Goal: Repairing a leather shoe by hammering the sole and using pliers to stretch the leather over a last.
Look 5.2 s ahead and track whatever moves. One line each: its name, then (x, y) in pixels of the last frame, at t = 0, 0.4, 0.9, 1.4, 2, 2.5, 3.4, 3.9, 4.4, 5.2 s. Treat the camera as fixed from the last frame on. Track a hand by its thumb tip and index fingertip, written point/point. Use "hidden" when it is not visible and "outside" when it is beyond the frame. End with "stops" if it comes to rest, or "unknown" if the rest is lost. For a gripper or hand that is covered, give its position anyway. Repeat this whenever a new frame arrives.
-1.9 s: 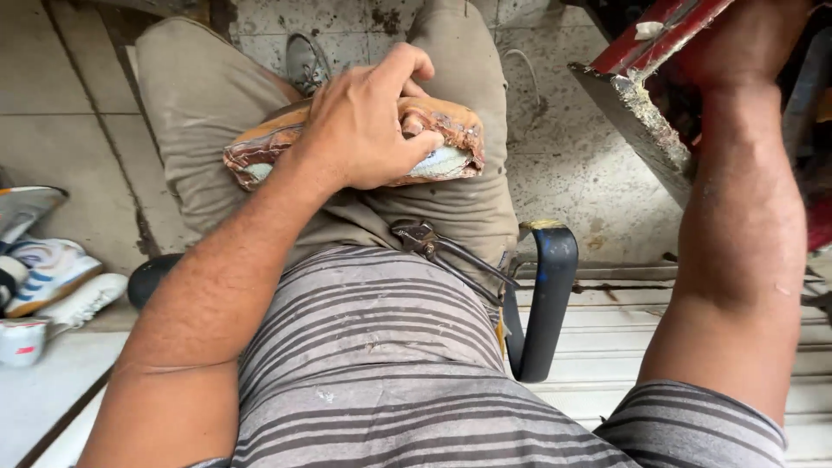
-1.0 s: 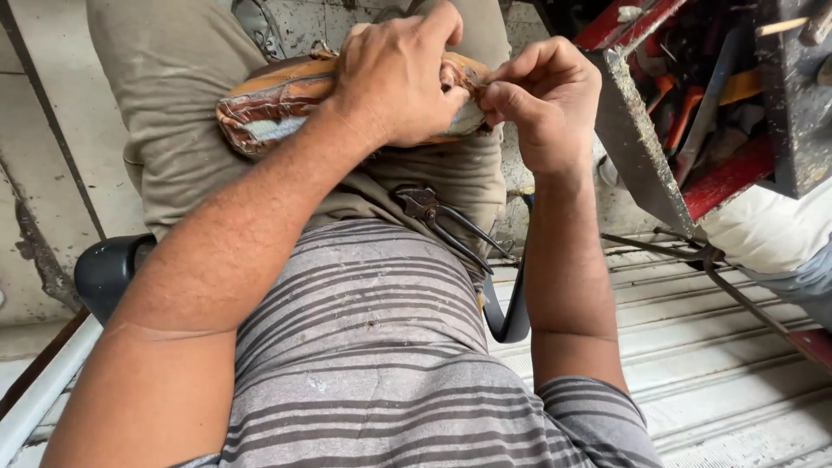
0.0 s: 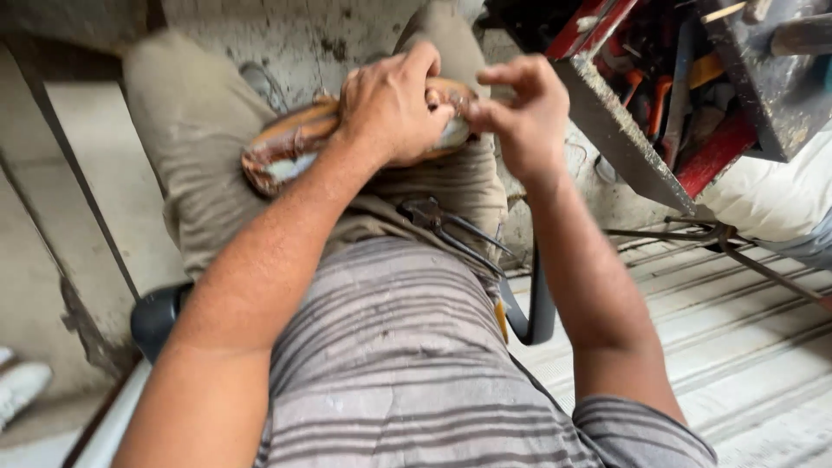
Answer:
tan leather boot: (360, 133) (363, 127) (362, 125) (354, 126) (358, 130) (354, 120) (348, 147) (370, 136) (376, 129) (381, 127)
black metal pincers: (447, 227) (451, 228) (497, 130) (479, 113) (496, 58) (536, 96) (471, 120) (599, 177) (437, 121) (439, 115)
left hand: (439, 104)/(428, 80) (439, 108)/(423, 77) (442, 100)/(425, 69) (434, 99)/(417, 69) (440, 103)/(419, 68) (434, 98)/(414, 67) (437, 105)/(419, 70) (396, 138)/(413, 70) (411, 127)/(356, 33) (411, 139)/(377, 38)
right hand: (465, 108)/(499, 88) (463, 253)/(468, 226) (501, 187)/(517, 131) (485, 167)/(511, 118) (454, 90)/(479, 57) (517, 133)/(546, 79) (491, 169)/(494, 105) (527, 202)/(574, 163) (447, 170)/(437, 109) (450, 167)/(436, 93)

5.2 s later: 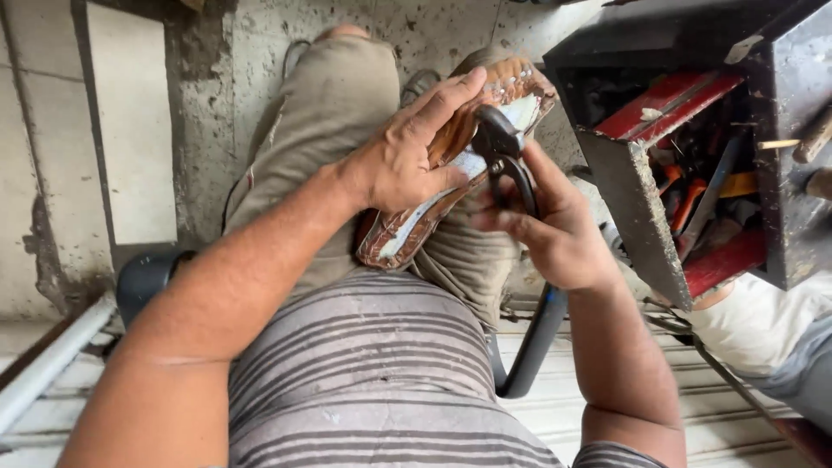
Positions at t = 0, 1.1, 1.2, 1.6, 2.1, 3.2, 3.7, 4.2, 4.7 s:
tan leather boot: (449, 159) (452, 170) (455, 172) (455, 179) (456, 170) (442, 174) (447, 182) (446, 186) (460, 198)
black metal pincers: (507, 162) (505, 174) (524, 181) (584, 202) (509, 114) (512, 171) (512, 173) (509, 176) (523, 204)
left hand: (471, 177)/(476, 75) (466, 183)/(488, 89) (469, 191)/(491, 90) (480, 184)/(491, 148) (470, 164)/(487, 136) (479, 73)/(480, 79) (508, 111)/(537, 95) (502, 120)/(529, 107) (504, 160)/(520, 83)
right hand: (503, 216)/(516, 144) (495, 202)/(511, 165) (516, 214)/(523, 186) (585, 234)/(579, 184) (550, 160)/(542, 120) (517, 221)/(510, 166) (509, 193)/(500, 167) (525, 190)/(523, 160) (517, 235)/(513, 225)

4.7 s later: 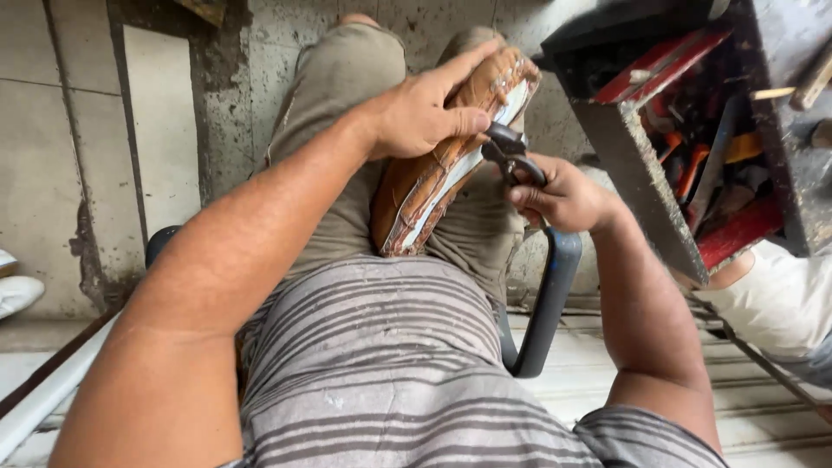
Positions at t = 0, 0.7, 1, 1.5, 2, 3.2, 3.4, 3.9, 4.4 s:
tan leather boot: (450, 153) (446, 138) (438, 133) (441, 130) (432, 125) (436, 147) (429, 139) (430, 128) (425, 121)
black metal pincers: (515, 161) (594, 59) (587, 99) (563, 87) (509, 97) (500, 162) (500, 184) (556, 74) (519, 84)
left hand: (487, 110)/(499, 37) (454, 101)/(438, 24) (448, 89)/(423, 13) (442, 101)/(422, 25) (456, 32)/(452, 11) (473, 104)/(477, 30) (453, 87)/(440, 27) (438, 95)/(410, 16) (441, 109)/(408, 14)
right hand: (511, 192)/(508, 184) (537, 127)/(541, 81) (528, 124)/(561, 70) (524, 138)/(539, 76) (509, 152)/(520, 85) (494, 183)/(481, 182) (504, 206)/(499, 184) (515, 116)/(533, 56) (508, 124)/(516, 84)

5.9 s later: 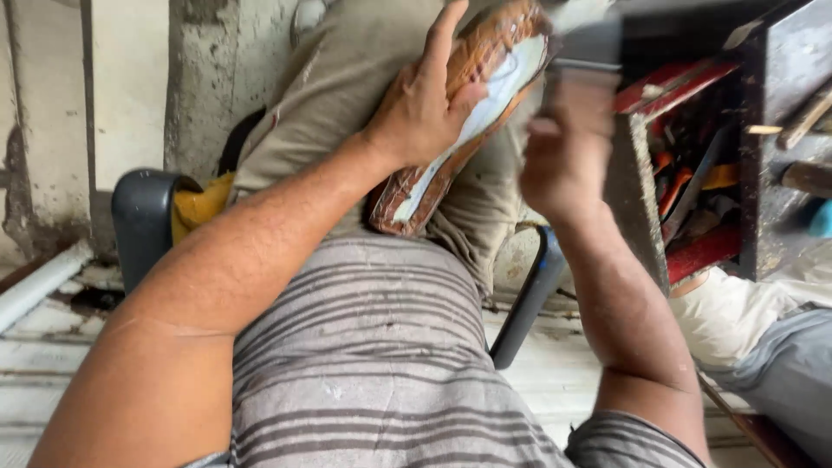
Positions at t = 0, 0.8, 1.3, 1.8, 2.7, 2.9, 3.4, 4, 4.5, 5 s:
tan leather boot: (455, 120) (449, 117) (451, 120) (426, 94) (440, 66) (435, 65) (427, 65) (408, 80) (410, 101) (515, 134)
black metal pincers: (582, 85) (596, 144) (544, 156) (654, 226) (588, 191) (688, 204) (565, 148) (542, 142) (493, 221) hidden
left hand: (476, 84)/outside (452, 139)/(450, 6) (452, 158)/(465, 37) (431, 122)/(442, 89) (456, 101)/(498, 59) (448, 94)/(490, 48) (447, 93)/(477, 49) (482, 83)/(499, 34) (458, 144)/(474, 94) (491, 218)/(476, 102)
right hand: (604, 112)/(578, 113) (537, 157)/(575, 124) (532, 203)/(563, 151) (550, 226)/(559, 199) (563, 229)/(616, 188) (609, 227)/(685, 217) (553, 194)/(589, 142) (531, 200)/(557, 161) (489, 248)/(494, 227) (464, 198)/(520, 102)

